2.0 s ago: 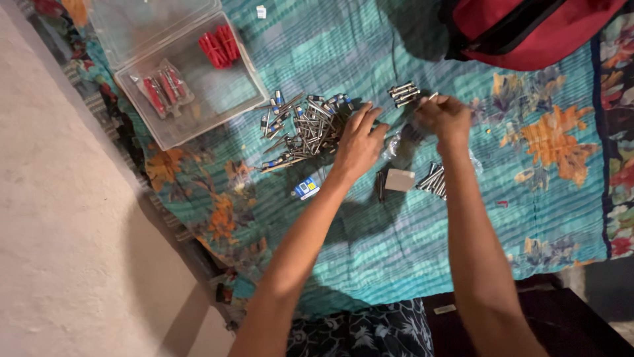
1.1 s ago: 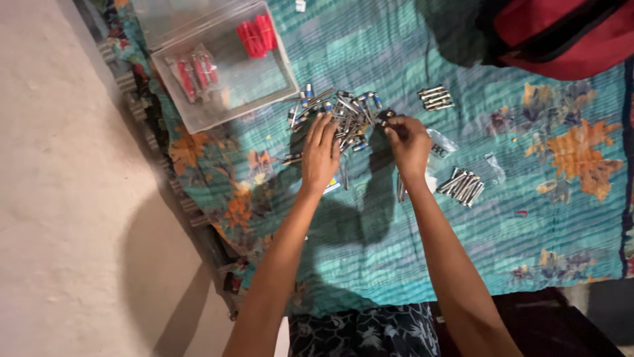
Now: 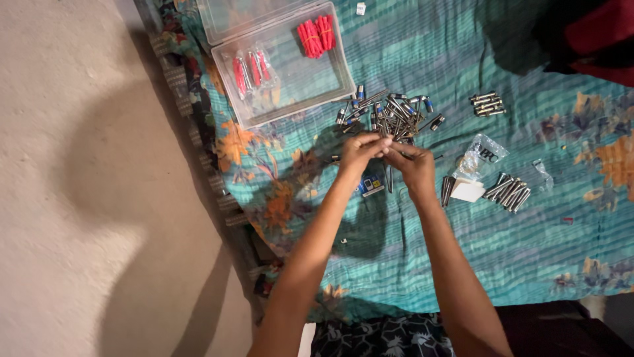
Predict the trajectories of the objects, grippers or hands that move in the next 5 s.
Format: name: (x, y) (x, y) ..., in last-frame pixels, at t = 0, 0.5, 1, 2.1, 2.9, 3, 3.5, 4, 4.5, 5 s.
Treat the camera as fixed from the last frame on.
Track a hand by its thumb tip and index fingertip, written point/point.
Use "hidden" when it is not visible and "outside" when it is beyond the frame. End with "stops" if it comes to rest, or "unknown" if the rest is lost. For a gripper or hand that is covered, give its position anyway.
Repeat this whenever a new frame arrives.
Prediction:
bunch of dark metal nails: (447, 189) (447, 189) (447, 189) (447, 189) (475, 192) (474, 192) (468, 193) (465, 192) (468, 191) (449, 189)
left hand: (387, 141)/(389, 137) (357, 132)/(357, 131) (370, 135)/(372, 139) (495, 218)/(482, 219) (479, 209)/(473, 204) (477, 209)/(472, 204) (475, 225)/(479, 187) (474, 220)/(484, 193) (476, 203)/(484, 191) (444, 182)/(440, 181)
right hand: (387, 149)/(386, 141) (394, 126)/(400, 112) (423, 118)/(424, 115) (509, 232)/(505, 236) (493, 216)/(501, 216) (493, 216)/(502, 214) (490, 234)/(512, 208) (487, 231)/(509, 211) (493, 227)/(513, 216) (457, 208)/(460, 202)

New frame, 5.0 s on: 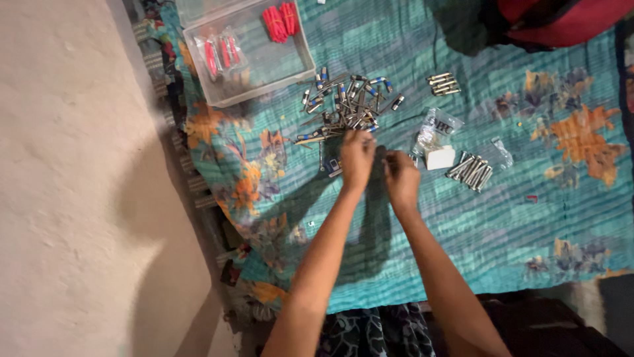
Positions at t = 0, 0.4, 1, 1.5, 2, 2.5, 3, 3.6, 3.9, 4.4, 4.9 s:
left hand: (372, 141)/(369, 139) (309, 138)/(306, 133) (321, 115)/(311, 113) (319, 113)/(315, 110) (319, 102)/(318, 99) (374, 129)/(370, 125) (410, 171)/(408, 162) (418, 179)/(412, 176) (416, 179)/(412, 177) (386, 173)/(384, 172) (409, 194)/(399, 170)
right hand: (384, 162)/(386, 155) (335, 155)/(342, 149) (342, 122)/(347, 122) (320, 104)/(328, 96) (323, 102)/(328, 97) (382, 129)/(382, 135) (422, 175)/(427, 168) (428, 183)/(434, 179) (433, 181)/(436, 179) (429, 179)/(433, 175) (425, 178)/(438, 166)

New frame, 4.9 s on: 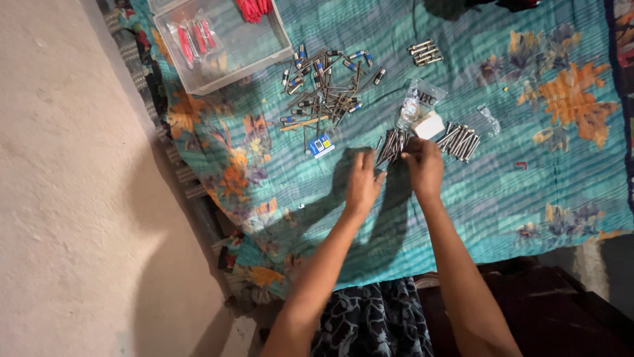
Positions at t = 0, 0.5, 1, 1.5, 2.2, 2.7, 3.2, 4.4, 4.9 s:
bunch of dark metal nails: (393, 146) (393, 144) (389, 138) (390, 144) (383, 146) (384, 147) (370, 162) (400, 197) (436, 240)
left hand: (385, 173)/(374, 150) (385, 157)/(382, 140) (379, 162)/(379, 156) (372, 158)/(372, 153) (377, 155)/(369, 146) (390, 156)/(396, 145) (377, 165)/(385, 163) outside/(410, 263) unknown
right hand: (402, 156)/(413, 143) (399, 152)/(408, 144) (381, 142)/(407, 138) (390, 152)/(400, 146) (375, 157)/(387, 152) (391, 170)/(393, 154) (375, 191)/(394, 163) outside/(603, 156) unknown

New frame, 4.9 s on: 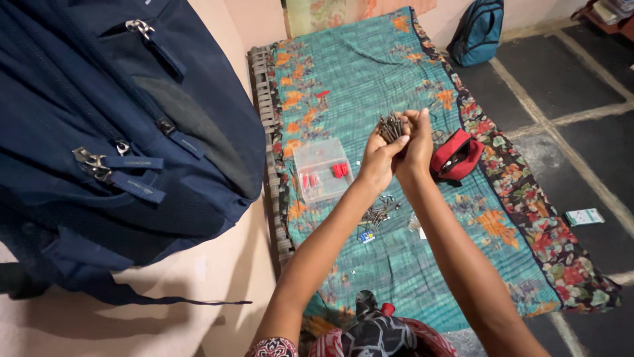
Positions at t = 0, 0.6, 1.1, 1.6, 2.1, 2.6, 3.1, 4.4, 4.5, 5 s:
bunch of dark metal nails: (392, 130) (404, 128) (405, 132) (412, 125) (408, 126) (407, 134) (390, 162) (339, 215) (335, 218) (332, 229)
left hand: (406, 137)/(400, 118) (413, 137)/(414, 119) (407, 136)/(407, 116) (412, 133)/(407, 105) (414, 131)/(412, 106) (406, 146)/(403, 109) (401, 167)/(398, 155) (349, 216)/(343, 212) (345, 218)/(339, 214) (339, 227)/(334, 224)
right hand: (429, 111)/(409, 114) (419, 109)/(405, 112) (410, 112)/(395, 117) (426, 105)/(412, 108) (413, 112)/(413, 98) (416, 114)/(406, 110) (440, 147)/(422, 143) (369, 207)/(369, 204) (369, 208)/(370, 205) (356, 221)/(360, 216)

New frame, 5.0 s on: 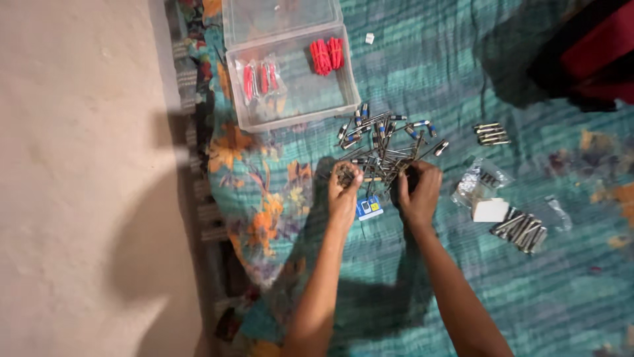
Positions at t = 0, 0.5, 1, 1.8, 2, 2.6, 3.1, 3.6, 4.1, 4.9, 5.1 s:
bunch of dark metal nails: (346, 177) (339, 161) (335, 162) (327, 128) (331, 133) (326, 142) (325, 146) (300, 128) (332, 138) (331, 145) (326, 138)
left hand: (362, 176)/(351, 167) (357, 162)/(346, 157) (352, 163)/(342, 158) (348, 136)/(337, 121) (351, 139)/(340, 126) (344, 148)/(335, 133) (338, 146)/(330, 134) (315, 133)/(304, 118) (346, 143)/(339, 129) (344, 146)/(338, 136) (338, 138)/(331, 125)
right hand: (402, 171)/(415, 162) (393, 167)/(401, 159) (388, 168)/(399, 154) (400, 184)/(406, 174) (404, 181)/(403, 170) (408, 137)/(406, 124) (352, 154)/(348, 149) (345, 174)/(346, 164) (363, 150)/(361, 141) (374, 175)/(372, 164) (372, 189)/(371, 175)

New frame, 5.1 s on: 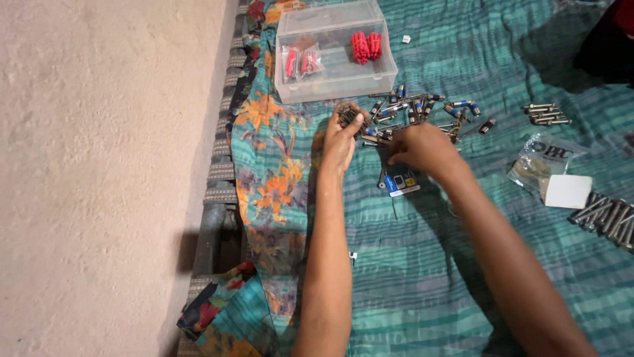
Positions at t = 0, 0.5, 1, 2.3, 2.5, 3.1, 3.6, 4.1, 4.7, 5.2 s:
bunch of dark metal nails: (351, 118) (353, 113) (351, 111) (376, 115) (371, 119) (360, 120) (341, 110) (338, 114) (342, 110) (376, 115)
left hand: (361, 118)/(356, 106) (364, 112)/(359, 103) (361, 108)/(357, 101) (391, 119)/(385, 108) (385, 119)/(380, 110) (364, 110)/(361, 106) (341, 101)/(338, 97) (344, 108)/(342, 99) (337, 98)/(336, 94) (384, 106)/(380, 99)
right hand: (392, 161)/(391, 150) (372, 162)/(379, 149) (389, 152)/(386, 144) (425, 129)/(420, 117) (415, 160)/(408, 151) (385, 147)/(387, 138) (386, 112)/(383, 115) (350, 108)/(350, 97) (355, 94)/(356, 85) (430, 96)/(394, 89)

